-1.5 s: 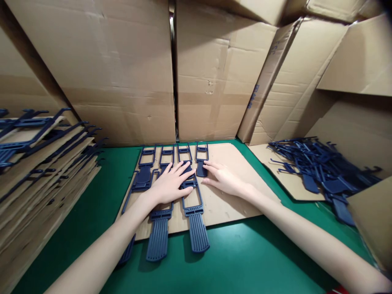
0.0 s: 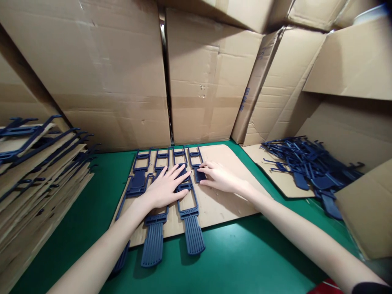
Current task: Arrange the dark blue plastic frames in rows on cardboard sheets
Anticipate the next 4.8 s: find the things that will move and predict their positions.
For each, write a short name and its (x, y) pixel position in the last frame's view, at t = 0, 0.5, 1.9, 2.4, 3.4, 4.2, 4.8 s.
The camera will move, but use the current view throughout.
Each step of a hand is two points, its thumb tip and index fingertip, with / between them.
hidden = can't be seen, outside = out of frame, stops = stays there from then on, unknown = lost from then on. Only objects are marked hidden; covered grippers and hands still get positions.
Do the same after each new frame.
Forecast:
dark blue plastic frame: hidden hidden (238, 162) (226, 211) (215, 207) (214, 205) (212, 207)
right hand: (200, 182)/(197, 172) (228, 154)/(230, 153) (247, 132)/(248, 130) (209, 178)/(213, 181) (205, 191)/(201, 186) (206, 189)/(201, 185) (202, 192)/(196, 181)

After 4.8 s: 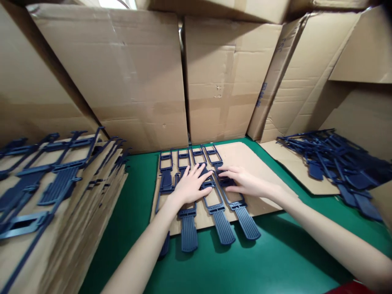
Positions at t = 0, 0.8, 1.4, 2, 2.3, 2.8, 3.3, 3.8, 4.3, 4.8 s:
dark blue plastic frame: hidden hidden hidden hidden (308, 144) (290, 137) (244, 181) (242, 182) (243, 183) (240, 178)
left hand: (213, 189)/(213, 173) (211, 191)/(210, 169) (209, 189)/(211, 168) (221, 179)/(223, 163) (220, 182)/(221, 167) stops
right hand: (226, 188)/(219, 178) (219, 185)/(213, 181) (234, 175)/(227, 173) (285, 140)/(283, 137) (303, 140)/(302, 143) (295, 140)/(293, 135) (259, 158)/(256, 151) (276, 156)/(281, 148) (238, 179)/(239, 177) (238, 179)/(240, 181)

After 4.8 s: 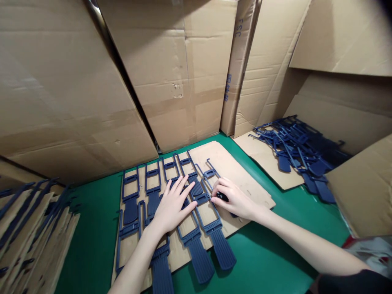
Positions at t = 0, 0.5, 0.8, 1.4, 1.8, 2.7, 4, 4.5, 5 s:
dark blue plastic frame: (217, 188) (219, 178) (216, 173) (208, 168) (206, 168) stops
dark blue plastic frame: hidden hidden hidden hidden hidden hidden (274, 150) (275, 150) (262, 168)
right hand: (213, 198)/(215, 198) (219, 189)/(226, 191) (219, 189)/(220, 189) (214, 190)/(208, 181) (213, 190)/(207, 181) (203, 168)/(199, 163) (270, 158)/(279, 152) (278, 159)/(277, 155) (265, 165)/(254, 166)

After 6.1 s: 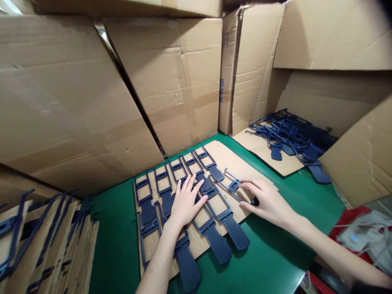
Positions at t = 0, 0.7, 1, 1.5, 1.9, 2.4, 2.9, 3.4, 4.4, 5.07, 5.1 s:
dark blue plastic frame: (247, 198) (247, 196) (247, 203) (243, 202) (241, 200) stops
dark blue plastic frame: (270, 144) (270, 144) (270, 144) (270, 144) (270, 144) (270, 144) (271, 144) (269, 142) (249, 158) (239, 159) (237, 160)
right hand: (244, 200)/(240, 189) (245, 198)/(241, 189) (242, 203)/(240, 194) (234, 200)/(236, 191) (231, 185)/(233, 183) (255, 156)/(255, 153) (273, 155)/(275, 149) (283, 144)/(288, 144) (252, 164)/(254, 159) (245, 159)/(244, 159) (244, 160)/(242, 160)

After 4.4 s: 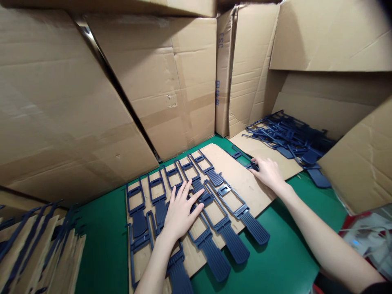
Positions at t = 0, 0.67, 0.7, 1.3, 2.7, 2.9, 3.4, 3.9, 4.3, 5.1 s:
dark blue plastic frame: (247, 163) (237, 164) (235, 166) (235, 166) (222, 161) stops
dark blue plastic frame: hidden hidden hidden hidden (277, 143) (277, 143) (268, 145) (262, 147) (262, 146) (248, 147)
right hand: (250, 168)/(252, 163) (243, 164)/(241, 164) (242, 165)/(240, 164) (238, 173)/(241, 173) (249, 160)/(247, 153) (268, 154)/(276, 147) (267, 156)/(271, 152) (262, 157)/(266, 153) (265, 154)/(266, 149) (261, 168)/(249, 146)

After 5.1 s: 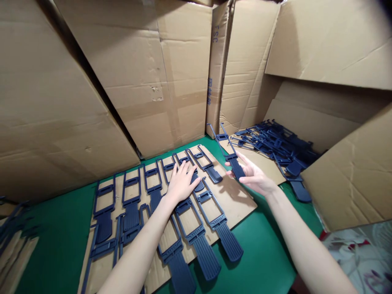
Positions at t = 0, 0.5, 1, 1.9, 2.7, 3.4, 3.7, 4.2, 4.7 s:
dark blue plastic frame: (230, 154) (235, 176) (242, 193) (238, 205) (236, 205) stops
right hand: (241, 178)/(234, 152) (233, 162)/(230, 168) (233, 175)/(232, 173) (229, 183)/(228, 179) (226, 183)/(227, 181) (226, 184)/(224, 181) (226, 184)/(225, 182) (233, 176)/(232, 178) (231, 177)/(230, 178)

